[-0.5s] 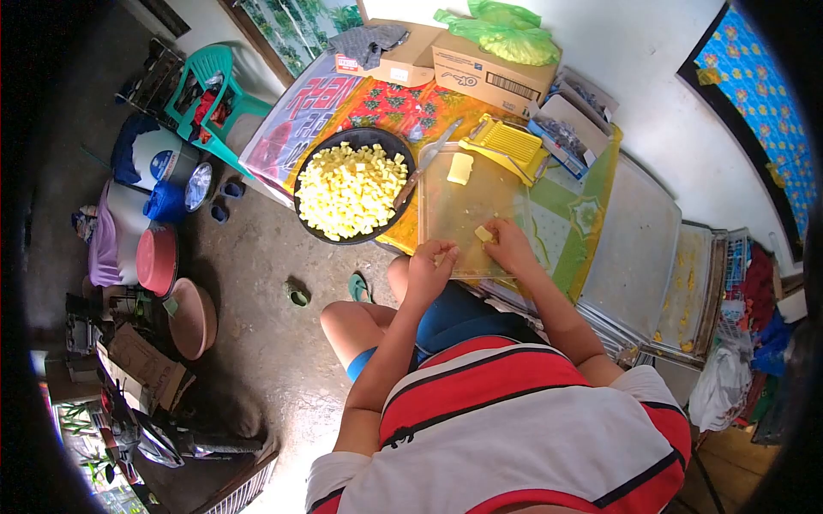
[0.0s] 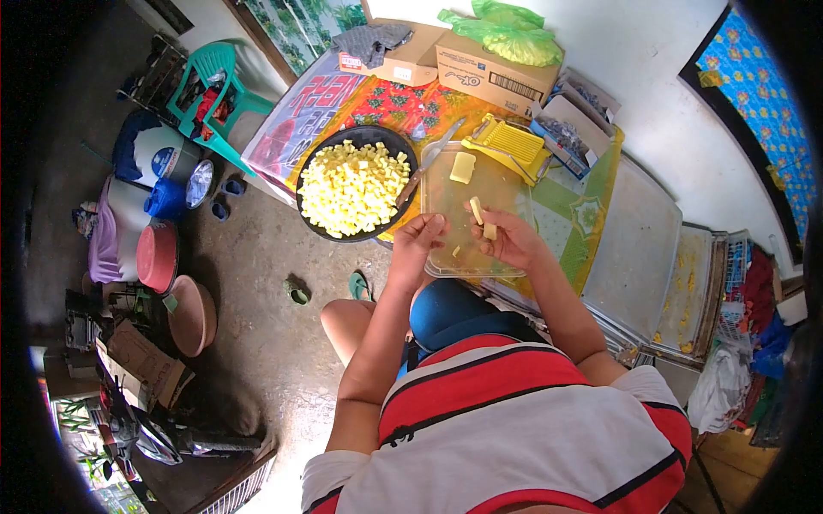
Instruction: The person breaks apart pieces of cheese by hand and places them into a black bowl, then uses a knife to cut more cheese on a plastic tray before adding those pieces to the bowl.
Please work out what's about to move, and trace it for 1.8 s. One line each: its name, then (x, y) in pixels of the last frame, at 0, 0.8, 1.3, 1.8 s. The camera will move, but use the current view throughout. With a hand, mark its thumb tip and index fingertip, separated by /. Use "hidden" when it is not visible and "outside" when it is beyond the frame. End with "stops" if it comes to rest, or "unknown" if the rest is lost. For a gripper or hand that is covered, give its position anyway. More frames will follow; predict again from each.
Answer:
pale yellow cheese slices: (481, 218) (457, 223) (459, 221) (461, 215)
left hand: (439, 221)/(446, 219) (441, 214)/(446, 224) (424, 208)/(439, 216) (426, 204)/(439, 209)
right hand: (487, 213)/(470, 208) (464, 223)/(455, 214) (467, 221)/(458, 212) (467, 217)/(461, 206)

